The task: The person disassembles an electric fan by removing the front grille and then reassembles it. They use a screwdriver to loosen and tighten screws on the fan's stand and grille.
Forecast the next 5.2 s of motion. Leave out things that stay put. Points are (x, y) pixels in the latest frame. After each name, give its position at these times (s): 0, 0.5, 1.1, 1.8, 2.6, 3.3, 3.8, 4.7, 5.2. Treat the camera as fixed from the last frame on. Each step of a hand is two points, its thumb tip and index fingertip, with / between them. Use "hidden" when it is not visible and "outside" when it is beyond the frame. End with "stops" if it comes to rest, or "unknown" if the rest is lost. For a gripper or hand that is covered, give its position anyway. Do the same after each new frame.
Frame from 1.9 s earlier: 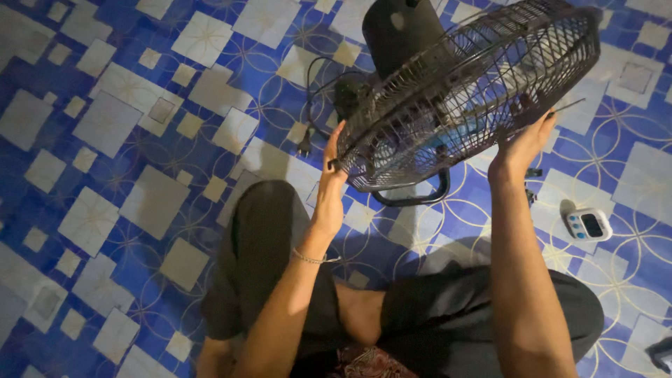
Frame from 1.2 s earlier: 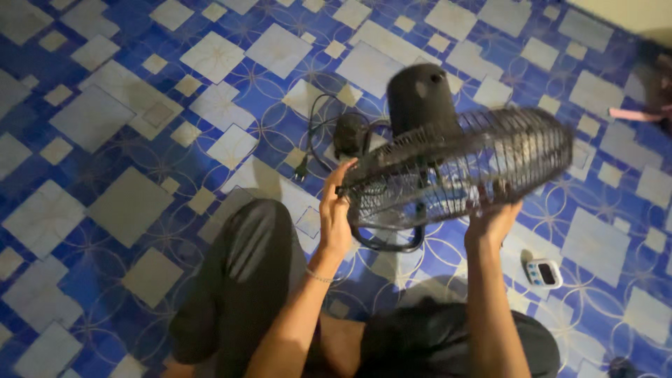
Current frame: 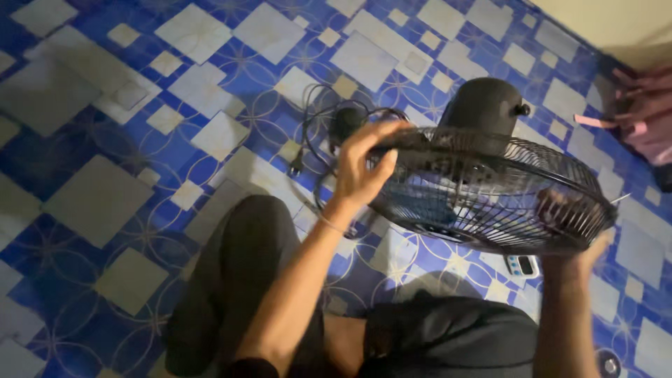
black electric fan with blue blades: (483, 184) (425, 220) (422, 228) (445, 213) (419, 206) (423, 201) (429, 198) (439, 199) (444, 200)
black-handled screwdriver: (611, 204) hidden hidden (502, 241) (494, 258) (491, 254) (489, 251) stops
left hand: (397, 152)/(402, 126) (470, 197)/(484, 178) (474, 225)/(489, 204) (470, 224)/(481, 200) (470, 224)/(469, 201) (474, 213)/(467, 205) (476, 208)/(468, 202) (501, 248)/(469, 204) (494, 239)/(469, 204)
right hand: (603, 208)/(584, 209) (409, 291)/(424, 273) (460, 287)/(458, 281) (508, 246)/(498, 242) (495, 251)/(504, 264) (494, 245)/(506, 255) (491, 242)/(501, 254) (490, 245)/(483, 245) (495, 248)/(494, 250)

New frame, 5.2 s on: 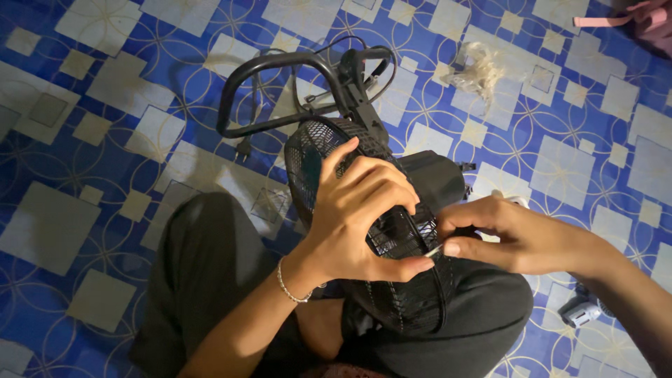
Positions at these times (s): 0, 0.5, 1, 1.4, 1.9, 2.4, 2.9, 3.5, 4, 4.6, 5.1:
black electric fan with blue blades: (373, 210) (382, 213) (395, 217) (387, 219) (385, 218) (377, 208) (353, 211) (379, 231) (384, 220) stops
black-handled screwdriver: (438, 250) (419, 241) (427, 244) (426, 243) (424, 242) (425, 239) (461, 204) (528, 221) (521, 213) (518, 226) (461, 203)
left hand: (433, 258)/(405, 211) (437, 287)/(404, 209) (434, 257)/(411, 209) (435, 248)/(413, 208) (431, 253)/(406, 211) (422, 242)/(403, 210) (411, 241)/(411, 217) (389, 226)/(394, 217) (380, 219)/(388, 209) stops
right hand: (446, 249)/(449, 245) (430, 244)/(432, 239) (441, 241)/(451, 246) (438, 243)/(449, 243) (432, 242)/(438, 243) (434, 239)/(444, 241) (470, 209)/(456, 235) (525, 232)/(511, 234) (513, 239)/(494, 244) (509, 256)/(492, 259) (454, 221)/(445, 219)

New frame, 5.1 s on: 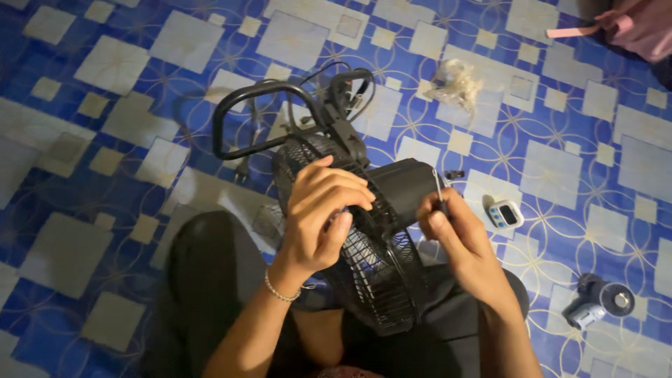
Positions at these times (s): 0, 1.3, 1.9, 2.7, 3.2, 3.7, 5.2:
black electric fan with blue blades: (354, 215) (340, 216) (334, 205) (319, 203) (354, 211) (386, 217) (372, 227)
black-handled screwdriver: (440, 197) (457, 247) (452, 257) (474, 233) (419, 238) (409, 212) (448, 221)
left hand: (350, 210)/(361, 206) (389, 230)/(375, 204) (391, 246)/(383, 212) (379, 245)/(377, 210) (365, 237)/(351, 213) (374, 246)/(363, 217) (378, 245)/(362, 218)
right hand: (435, 215)/(428, 214) (405, 255)/(435, 247) (409, 264)/(438, 259) (464, 247)/(455, 249) (428, 219)/(433, 241) (387, 247)/(405, 223) (408, 258)/(414, 200)

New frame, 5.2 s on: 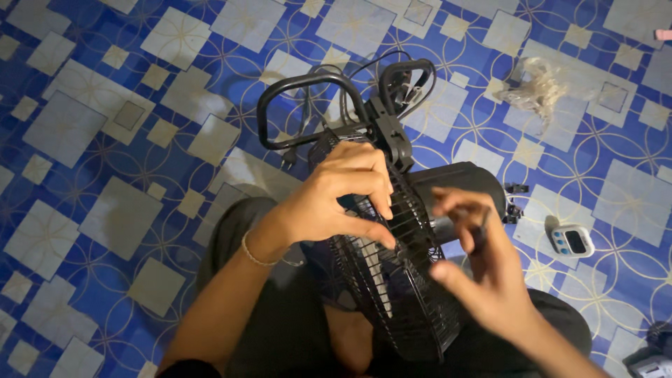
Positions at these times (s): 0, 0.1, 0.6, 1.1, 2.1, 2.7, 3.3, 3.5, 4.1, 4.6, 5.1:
black electric fan with blue blades: (388, 226) (388, 226) (393, 232) (400, 235) (419, 184) (441, 163) (419, 111) (414, 95) (403, 90) (367, 75) (374, 75)
black-handled screwdriver: (480, 231) (485, 253) (483, 296) (527, 313) (540, 272) (630, 65) (635, 202) (571, 177) (518, 174) (463, 214) (474, 236)
left hand: (392, 246)/(378, 215) (393, 247)/(382, 214) (426, 241)/(422, 219) (387, 193)/(378, 167) (339, 84)/(328, 82) (289, 135)/(307, 125) (282, 104)/(306, 91) (281, 87)/(305, 78) (272, 83)/(296, 78) (267, 73)/(294, 65) (265, 76)/(292, 67)
right hand: (426, 265)/(443, 203) (428, 286)/(453, 228) (453, 280)/(474, 281) (477, 308)/(502, 296) (494, 294)/(526, 249) (526, 115)/(572, 72) (610, 187)/(612, 172) (553, 175)/(546, 162) (501, 170)/(488, 171) (457, 218)/(462, 214) (494, 185)/(483, 158)

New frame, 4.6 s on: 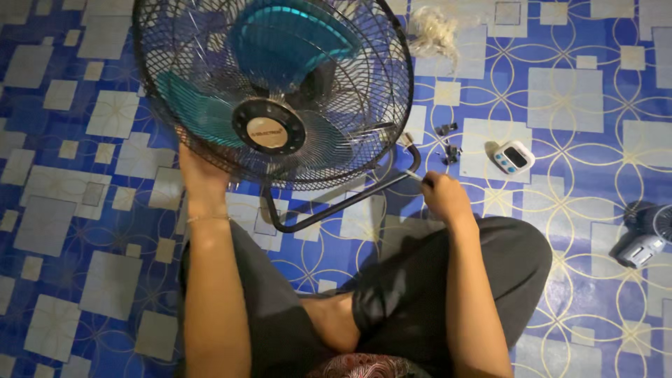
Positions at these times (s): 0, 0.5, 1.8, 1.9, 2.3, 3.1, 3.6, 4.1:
black electric fan with blue blades: (275, 89) (271, 87) (260, 138) (259, 137) (256, 136) (255, 127) stops
black-handled screwdriver: (422, 180) (422, 195) stops
left hand: (180, 123)/(205, 106) (183, 126)/(207, 109) (230, 195)/(248, 184) (229, 196)/(249, 185) (209, 205)/(237, 200) (303, 141)/(311, 83) (202, 171)/(192, 162) (258, 176)/(252, 163)
right hand: (420, 185)/(424, 180) (418, 143)/(403, 121) (326, 135)/(311, 113) (322, 136)/(307, 114) (322, 141)/(308, 115) (323, 174)/(325, 123) (320, 180)/(322, 134) (323, 175)/(325, 130)

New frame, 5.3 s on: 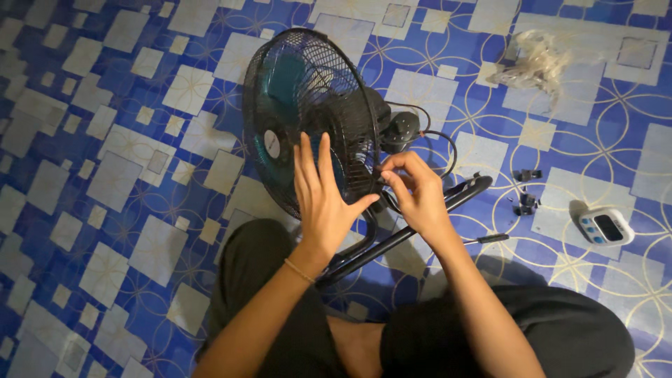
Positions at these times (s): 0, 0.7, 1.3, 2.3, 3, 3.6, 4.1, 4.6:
black electric fan with blue blades: (315, 134) (318, 134) (317, 135) (312, 130) (312, 135) (305, 134) (298, 128) (294, 127)
small metal grille fastener: (379, 173) (382, 167) (379, 169) hidden hidden (391, 148) (398, 192) hidden
left hand: (375, 198)/(322, 135) (378, 184)/(329, 133) (379, 188)/(330, 133) (381, 182)/(328, 132) (379, 177)/(330, 130) (382, 170)/(326, 124) (382, 165)/(321, 119) (380, 165)/(315, 121)
right hand: (385, 173)/(387, 168) (383, 174)/(382, 147) (385, 175)/(384, 138) (381, 163)/(382, 133) (378, 159)/(381, 130) (400, 156)/(400, 143) (405, 179)/(400, 185) (399, 218)/(394, 227)

